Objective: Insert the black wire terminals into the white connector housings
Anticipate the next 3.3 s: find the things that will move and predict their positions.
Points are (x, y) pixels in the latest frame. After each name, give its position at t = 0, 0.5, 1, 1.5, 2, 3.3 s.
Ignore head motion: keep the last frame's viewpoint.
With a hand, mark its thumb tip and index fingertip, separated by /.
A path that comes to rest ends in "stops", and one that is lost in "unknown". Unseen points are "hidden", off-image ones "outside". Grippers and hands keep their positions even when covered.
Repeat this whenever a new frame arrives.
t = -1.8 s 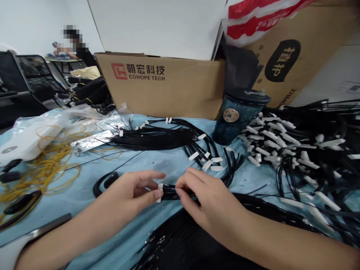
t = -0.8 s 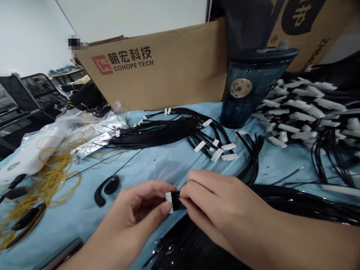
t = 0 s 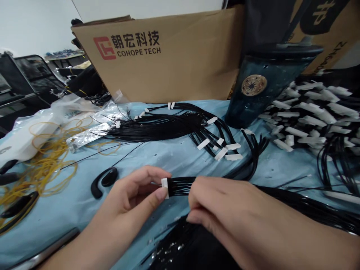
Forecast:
black wire harness with white connectors: (181, 185) (178, 182) (178, 181) (180, 184) (179, 183) (180, 193)
single black wire with metal terminal: (187, 188) (187, 184) (190, 178) (187, 181) (185, 183) (183, 193)
left hand: (175, 189)/(175, 182) (173, 187)/(170, 178) (173, 186)/(171, 176) (175, 187)/(174, 181) (174, 186)/(172, 180) (178, 191)/(182, 190)
right hand: (196, 203)/(197, 224) (198, 184)/(209, 205) (201, 172)/(207, 193) (195, 178)/(204, 201) (197, 174)/(194, 194) (194, 189)/(190, 205)

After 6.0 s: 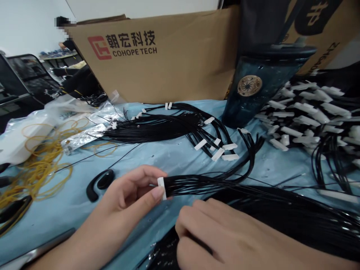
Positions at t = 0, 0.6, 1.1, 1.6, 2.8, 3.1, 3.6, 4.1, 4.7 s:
black wire harness with white connectors: (183, 184) (175, 182) (176, 183) (176, 187) (174, 188) (175, 190) (174, 188) (177, 190) (173, 191)
single black wire with metal terminal: hidden (185, 183) (182, 187) (181, 191) (174, 197) (174, 199) (173, 196) hidden hidden
left hand: (174, 191)/(169, 183) (175, 190)/(168, 179) (174, 189)/(168, 179) (176, 193)/(170, 187) (174, 171)/(173, 166) (178, 191)/(176, 183) (174, 193)/(177, 183) (175, 193)/(175, 192) (178, 196)/(177, 189)

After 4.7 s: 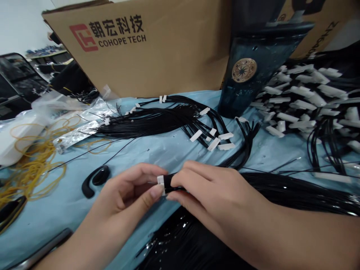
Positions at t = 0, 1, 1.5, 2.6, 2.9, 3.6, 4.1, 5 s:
black wire harness with white connectors: (168, 183) (172, 183) (177, 180) (173, 180) (173, 181) (173, 182) (174, 183) (174, 185)
right hand: (180, 186)/(176, 200) (193, 185)/(192, 201) (184, 234)/(201, 253) (193, 179)/(193, 193) (191, 179)/(197, 197) (188, 179)/(192, 200) (188, 180)/(196, 204) (186, 178)/(199, 201)

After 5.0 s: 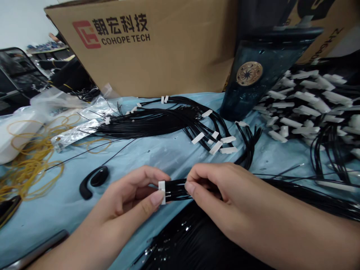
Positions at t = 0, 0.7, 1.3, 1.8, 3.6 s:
black wire harness with white connectors: (176, 189) (171, 189) (173, 190) (172, 198) hidden
left hand: (174, 192)/(172, 188) (174, 184)/(174, 180) (175, 191)/(176, 189) (173, 196)/(179, 198) unknown
right hand: (188, 182)/(201, 207) (183, 190)/(176, 198) (183, 186)/(171, 182) (185, 189)/(182, 210) unknown

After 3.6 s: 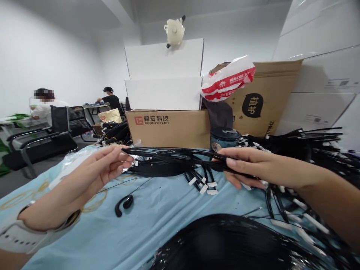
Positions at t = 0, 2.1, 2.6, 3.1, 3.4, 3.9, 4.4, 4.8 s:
black wire harness with white connectors: (183, 153) (322, 147) hidden hidden hidden hidden hidden hidden
black wire harness with white connectors: hidden hidden hidden hidden hidden (171, 147) (194, 175) (201, 200)
right hand: (216, 160)/(216, 170) outside unknown

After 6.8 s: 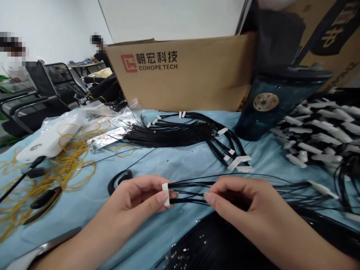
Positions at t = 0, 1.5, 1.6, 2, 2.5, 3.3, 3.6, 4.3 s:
black wire harness with white connectors: (225, 178) (231, 177) (232, 177) (232, 178) (233, 178) (236, 175) stops
single black wire with metal terminal: (197, 194) (195, 201) (195, 201) (193, 203) (193, 203) (185, 214) hidden hidden
left hand: (172, 190)/(173, 190) (176, 198)/(176, 194) (175, 198)/(176, 195) (176, 198)/(177, 194) (175, 204)/(183, 199) (181, 216)/(188, 225) (181, 204)/(183, 202) (179, 206)/(181, 202)
right hand: (204, 193)/(209, 213) (205, 201)/(209, 218) (205, 202)/(209, 219) (204, 205)/(213, 226) (204, 204)/(211, 224) (193, 209)/(191, 223) (204, 222)/(206, 234) (204, 217)/(201, 239)

